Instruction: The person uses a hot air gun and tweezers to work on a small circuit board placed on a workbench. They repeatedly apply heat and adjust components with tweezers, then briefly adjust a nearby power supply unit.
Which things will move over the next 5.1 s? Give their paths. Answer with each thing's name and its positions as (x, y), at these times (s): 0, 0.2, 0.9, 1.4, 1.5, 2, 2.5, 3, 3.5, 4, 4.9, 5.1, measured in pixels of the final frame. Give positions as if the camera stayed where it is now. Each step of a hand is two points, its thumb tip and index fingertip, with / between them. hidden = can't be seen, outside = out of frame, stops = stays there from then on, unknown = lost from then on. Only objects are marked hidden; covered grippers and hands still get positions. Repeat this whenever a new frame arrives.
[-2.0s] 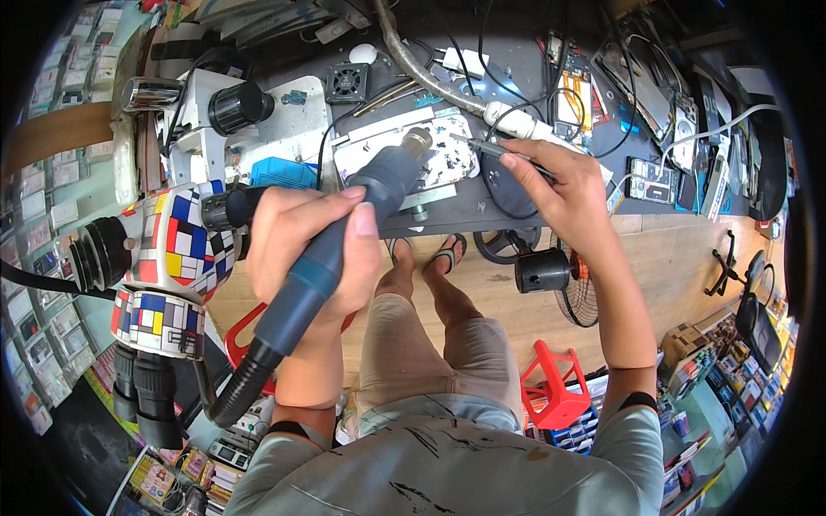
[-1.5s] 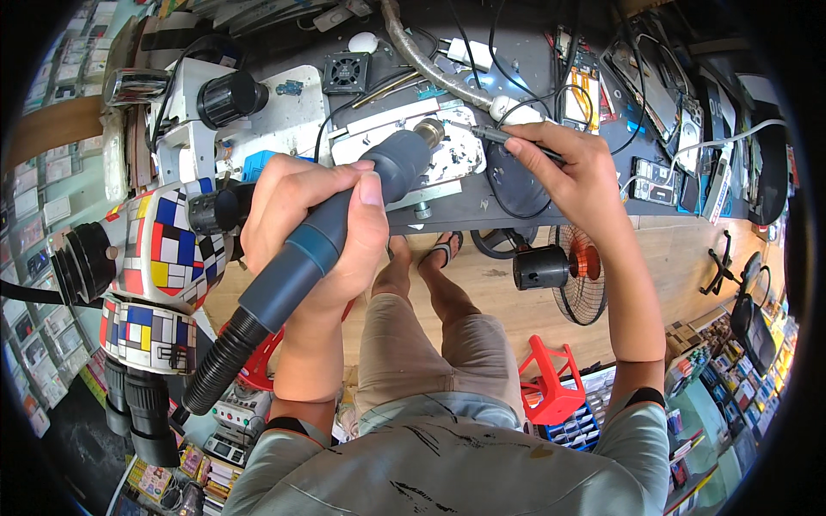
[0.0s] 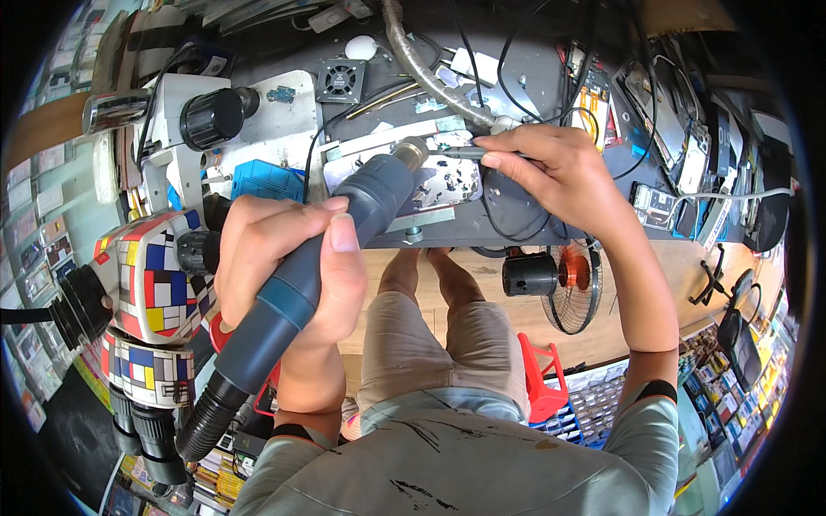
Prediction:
blue-grey hot air gun: (316, 262) (319, 264) (323, 246) (321, 244) (320, 244) (313, 250) (314, 249) (297, 260) (320, 251) (315, 249) stops
slim grey scraper tool: (488, 155) (514, 156) (503, 149) (502, 151) (502, 151) (507, 154) (489, 154) (493, 154) (498, 158) stops
left hand: (347, 213)/(317, 209) (356, 213)/(330, 208) (360, 195)/(336, 190) (356, 195)/(332, 189) (359, 192)/(336, 185) (353, 191)/(330, 187) (353, 192)/(330, 189) (331, 206)/(304, 200) (365, 193)/(344, 190) (354, 194)/(333, 191) (351, 194)/(330, 190) (350, 189)/(331, 189)
right hand: (493, 162)/(491, 143) (519, 164)/(516, 141) (506, 156)/(507, 140) (505, 160)/(504, 139) (504, 157)/(506, 141) (512, 163)/(514, 146) (494, 162)/(494, 146) (499, 163)/(499, 144) (504, 168)/(506, 149) stops

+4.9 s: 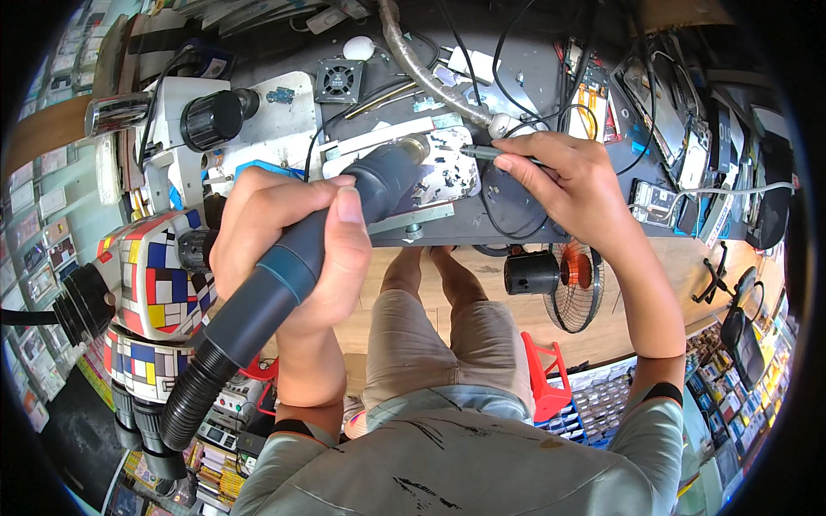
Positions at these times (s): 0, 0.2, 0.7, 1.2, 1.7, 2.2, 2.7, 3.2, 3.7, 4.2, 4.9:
blue-grey hot air gun: (310, 248) (308, 246) (315, 238) (308, 239) (282, 271) (319, 277) (333, 260) (325, 256) (315, 255) (315, 256) (307, 265)
slim grey scraper tool: (499, 156) (499, 155) (499, 150) (491, 151) (484, 150) (506, 144) (500, 157) (493, 157) (492, 149) (484, 125) (498, 118)
left hand: (348, 192)/(327, 188) (346, 187)/(328, 187) (361, 181)/(344, 180) (348, 181)/(330, 180) (274, 259)/(258, 237) (352, 232)/(321, 226) (367, 213)/(340, 206) (361, 212)/(330, 205) (353, 208)/(325, 200) (351, 210)/(325, 203) (342, 224)/(315, 210)
right hand: (505, 164)/(507, 147) (503, 166)/(504, 143) (499, 158)/(503, 143) (495, 161)/(495, 141) (490, 161)/(490, 141) (510, 152)/(512, 134) (504, 169)/(508, 152) (493, 169)/(501, 151) (492, 158)/(494, 141) (485, 135)/(487, 115) (504, 126)/(507, 109)

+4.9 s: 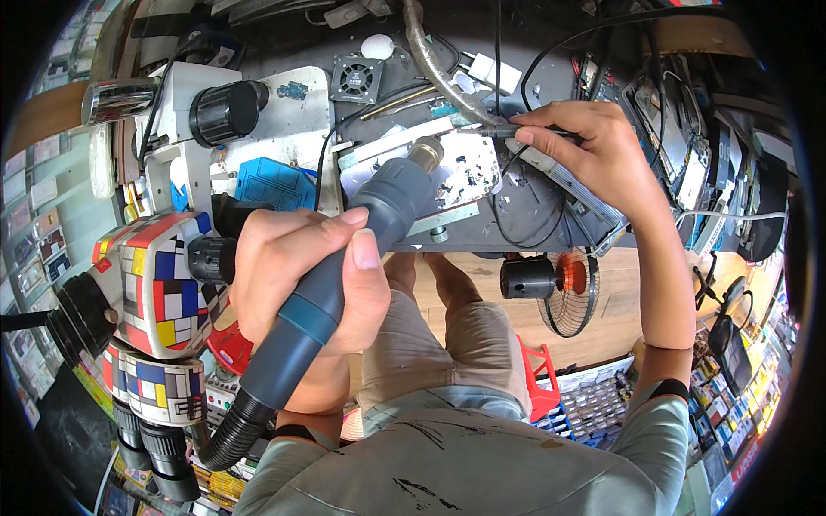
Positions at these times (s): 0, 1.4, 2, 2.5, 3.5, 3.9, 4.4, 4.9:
blue-grey hot air gun: (333, 277) (328, 279) (322, 293) (330, 301) (342, 280) (341, 278) (341, 286) (339, 287)
slim grey scraper tool: (518, 130) (495, 127) (485, 148) (520, 151) (516, 133) (498, 130) (509, 126) (509, 126)
left hand: (370, 235)/(343, 220) (365, 237)/(337, 226) (335, 286)/(304, 259) (339, 285)/(318, 260) (379, 237)/(345, 226) (376, 234)/(347, 219) (374, 244)/(353, 227) (373, 243)/(351, 228)
right hand: (524, 139)/(526, 122) (500, 135)/(500, 118) (520, 171)/(490, 140) (528, 162)/(526, 138) (523, 148)/(519, 123) (505, 138)/(498, 116) (514, 132)/(511, 112) (515, 133)/(513, 112)

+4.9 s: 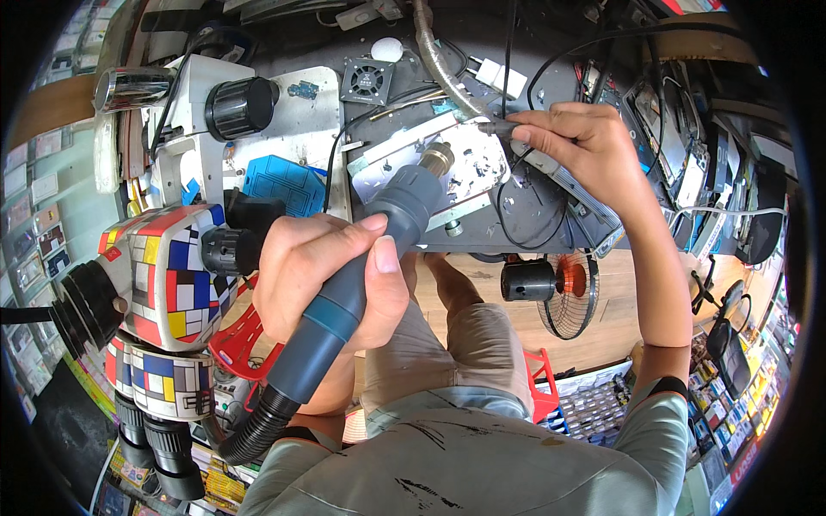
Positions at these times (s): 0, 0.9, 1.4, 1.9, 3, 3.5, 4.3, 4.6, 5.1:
blue-grey hot air gun: (352, 281) (340, 295) (336, 310) (330, 362) (360, 277) (357, 271) (350, 279) (351, 267) (343, 264)
slim grey scraper tool: (515, 129) (513, 136) (514, 148) (515, 147) (504, 137) (504, 136) (507, 140) (505, 138) (500, 136)
left hand: (386, 239)/(366, 222) (372, 253)/(346, 240) (365, 273)/(341, 256) (333, 377)/(317, 348) (387, 236)/(366, 227) (387, 236)/(361, 230) (379, 236)/(355, 229) (381, 226)/(359, 216) (372, 222)/(350, 215)
right hand: (521, 136)/(519, 116) (520, 142)/(518, 122) (520, 160)/(525, 139) (521, 165)/(524, 139) (512, 144)/(513, 128) (512, 144)/(512, 129) (509, 144)/(513, 136) stops

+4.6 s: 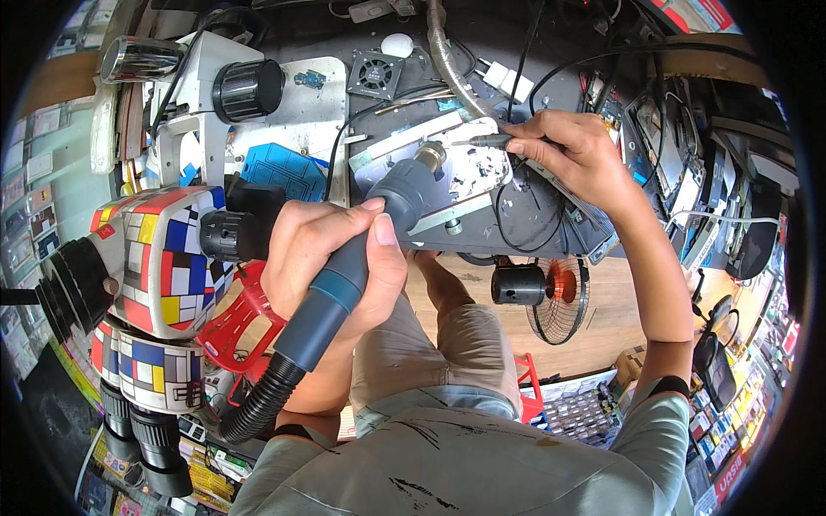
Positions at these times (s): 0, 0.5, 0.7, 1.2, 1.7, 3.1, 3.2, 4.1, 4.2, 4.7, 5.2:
blue-grey hot air gun: (352, 259) (345, 256) (342, 259) (341, 289) (358, 280) (344, 278) (344, 278) (342, 284) stops
slim grey scraper tool: (508, 141) (504, 138) (502, 138) (488, 165) (507, 137) (489, 136) (488, 137) (482, 132) stops
left hand: (384, 219)/(364, 208) (375, 215)/(355, 206) (372, 220)/(351, 210) (360, 274)/(332, 254) (386, 247)/(362, 232) (371, 239)/(352, 225) (371, 240)/(352, 226) (369, 245)/(346, 234) (372, 243)/(350, 235) (375, 243)/(352, 237) (369, 250)/(349, 239)
right hand: (513, 148)/(516, 136) (511, 143)/(514, 135) (510, 144)/(515, 136) (503, 179)/(505, 160) (512, 147)/(520, 133) (493, 144)/(498, 133) (492, 145)/(498, 135) (490, 138)/(507, 140) (487, 137)/(511, 143) (485, 132)/(510, 143) (485, 128)/(506, 137)

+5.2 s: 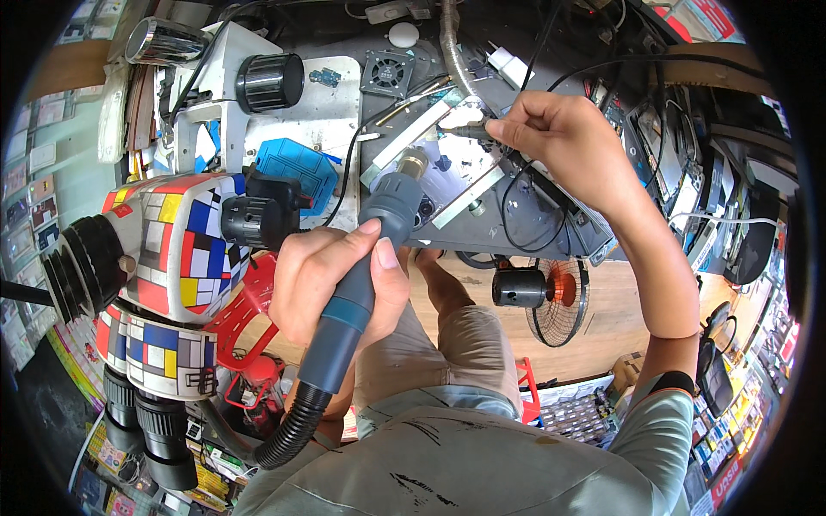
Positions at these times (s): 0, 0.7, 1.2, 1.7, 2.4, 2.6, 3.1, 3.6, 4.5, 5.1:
blue-grey hot air gun: (360, 277) (351, 286) (360, 282) (356, 307) (374, 298) (375, 299) (373, 303) (376, 309) (309, 402) (281, 404)
slim grey scraper tool: (489, 130) (493, 130) (492, 132) (492, 132) (494, 132) (495, 133) (496, 134) (496, 139) (531, 203) (521, 216)
left hand: (383, 242)/(365, 231) (377, 248)/(358, 235) (385, 248)/(363, 239) (385, 272)/(363, 259) (404, 261)/(385, 247) (405, 265)/(383, 255) (403, 266)/(383, 252) (406, 272)/(381, 263) (317, 393)/(307, 391) (288, 393)/(283, 388)
right hand: (494, 130)/(513, 139) (495, 127)/(516, 144) (496, 136)/(505, 131) (493, 126)/(505, 142) (498, 128)/(508, 140) (500, 129)/(504, 139) (502, 133)/(499, 137) (496, 135)/(500, 142) (537, 216)/(531, 188) (498, 218)/(488, 204)

